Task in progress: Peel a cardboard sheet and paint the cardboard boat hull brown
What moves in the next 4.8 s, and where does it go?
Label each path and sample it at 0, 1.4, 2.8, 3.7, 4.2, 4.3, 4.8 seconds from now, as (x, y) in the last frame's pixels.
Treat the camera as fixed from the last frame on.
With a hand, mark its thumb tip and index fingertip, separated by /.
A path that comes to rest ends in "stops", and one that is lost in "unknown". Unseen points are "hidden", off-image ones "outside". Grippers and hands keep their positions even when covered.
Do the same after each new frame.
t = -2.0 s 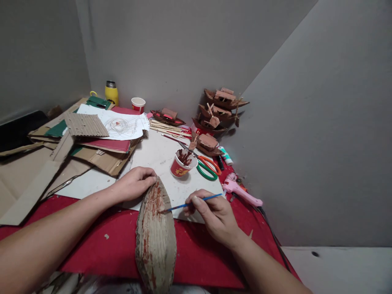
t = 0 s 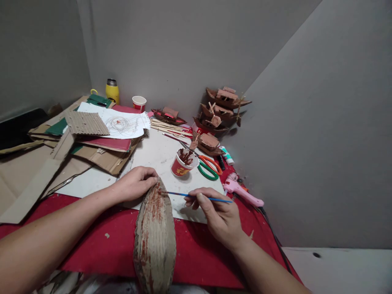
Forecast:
cardboard boat hull: (155, 237) (154, 237) (153, 225) (158, 222) (161, 221) (162, 225) (162, 230)
blue paintbrush: (195, 196) (193, 204) (197, 155) (225, 165) (205, 186) (200, 188) (199, 202)
right hand: (198, 196)/(189, 196) (196, 200)/(186, 205) (191, 157)/(188, 161) (233, 163)/(225, 164) (210, 181)/(203, 186) (208, 182)/(200, 187) (201, 194)/(197, 206)

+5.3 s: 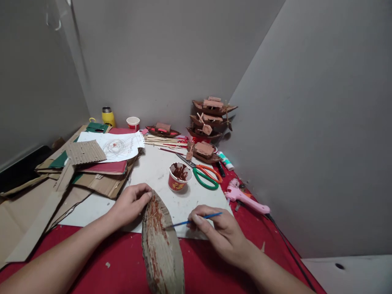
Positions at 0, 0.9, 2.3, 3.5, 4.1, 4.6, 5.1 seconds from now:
cardboard boat hull: (162, 247) (159, 230) (147, 234) (146, 237) (143, 241) stops
blue paintbrush: (192, 221) (195, 223) (180, 233) (217, 193) (191, 172) (203, 169) (201, 182)
left hand: (153, 194)/(152, 201) (148, 190)/(149, 193) (146, 186)/(152, 190) (149, 191)/(153, 195) (148, 194)/(148, 203) (146, 192)/(147, 200) (146, 190)/(146, 198)
right hand: (195, 217)/(190, 229) (199, 225)/(190, 227) (187, 235)/(175, 234) (221, 194)/(216, 190) (189, 170)/(190, 173) (205, 166)/(205, 166) (210, 180)/(208, 179)

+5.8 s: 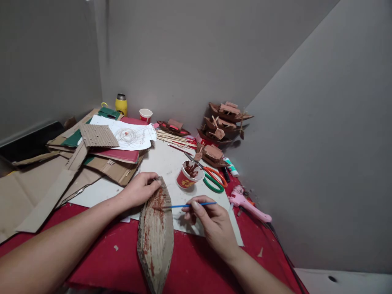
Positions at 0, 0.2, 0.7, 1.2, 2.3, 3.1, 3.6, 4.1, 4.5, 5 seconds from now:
cardboard boat hull: (156, 234) (156, 233) (155, 233) (156, 233) (154, 226) (152, 236) (149, 235) (160, 224) (143, 214) (148, 209)
blue paintbrush: (187, 206) (185, 218) (185, 215) (185, 214) (184, 225) (188, 215) (182, 212) (227, 191) (222, 172) (207, 164)
left hand: (163, 182)/(160, 190) (163, 182)/(161, 190) (163, 183)/(160, 191) (163, 183)/(161, 191) (164, 181)/(160, 190) (162, 183)/(158, 192) (163, 184)/(159, 192) (159, 175)/(156, 182) (158, 171)/(163, 180) (161, 171)/(164, 179)
right hand: (194, 203)/(189, 207) (192, 209)/(188, 216) (194, 212)/(185, 215) (193, 216)/(183, 215) (195, 216)/(188, 229) (194, 213)/(187, 216) (189, 216)/(182, 214) (233, 192)/(226, 189) (224, 170)/(218, 171) (203, 161)/(199, 167)

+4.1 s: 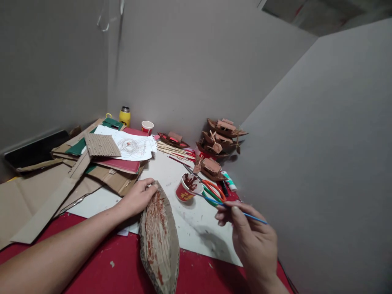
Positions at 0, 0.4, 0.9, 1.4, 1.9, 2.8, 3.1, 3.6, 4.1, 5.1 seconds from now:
cardboard boat hull: (159, 238) (142, 226) (148, 221) (150, 220) (155, 225) (155, 238) (154, 239) (154, 241) stops
blue paintbrush: (227, 206) (221, 186) (207, 178) (223, 181) (231, 196) (195, 227) (188, 228) (182, 236) (184, 239) (193, 226)
left hand: (160, 186)/(157, 194) (159, 182)/(163, 192) (162, 183)/(165, 191) (161, 182)/(163, 189) (160, 181)/(162, 187) (164, 186)/(164, 192) (165, 187)/(163, 196) (166, 188)/(162, 200) stops
right hand: (232, 208)/(225, 204) (223, 184)/(217, 185) (203, 175)/(199, 181) (227, 180)/(220, 181) (233, 193)/(227, 194) (203, 223)/(195, 229) (196, 231)/(186, 229) (194, 245)/(182, 236) (195, 246)/(185, 237) (202, 238)/(194, 225)

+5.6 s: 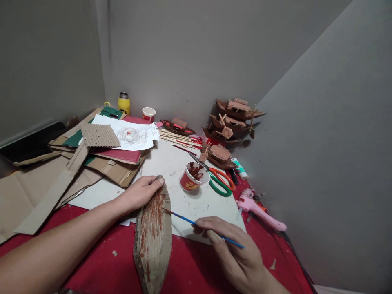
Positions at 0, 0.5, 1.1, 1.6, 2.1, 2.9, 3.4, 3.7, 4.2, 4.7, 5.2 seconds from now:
cardboard boat hull: (153, 235) (152, 237) (150, 239) (149, 240) (149, 240) (145, 245) (146, 247) (140, 248) (144, 249) (146, 247) (160, 242)
blue paintbrush: (201, 227) (192, 242) (191, 221) (186, 236) (186, 243) (196, 219) (194, 225) (193, 229) (198, 223) (206, 220) (215, 216)
left hand: (167, 181)/(164, 192) (166, 181)/(161, 193) (167, 182)/(164, 194) (167, 182)/(164, 195) (167, 182)/(163, 195) (167, 183)/(166, 194) (168, 183)/(167, 197) (169, 183)/(166, 202) (172, 185)/(174, 205) (174, 188)/(176, 210) (171, 183)/(183, 194)
right hand: (209, 235)/(200, 226) (202, 236)/(192, 243) (201, 227)/(191, 222) (195, 239)/(185, 239) (195, 238)/(185, 245) (206, 228)/(197, 219) (203, 231)/(192, 225) (203, 232)/(191, 229) (207, 228)/(198, 220) (214, 225)/(207, 216) (223, 223)/(216, 214)

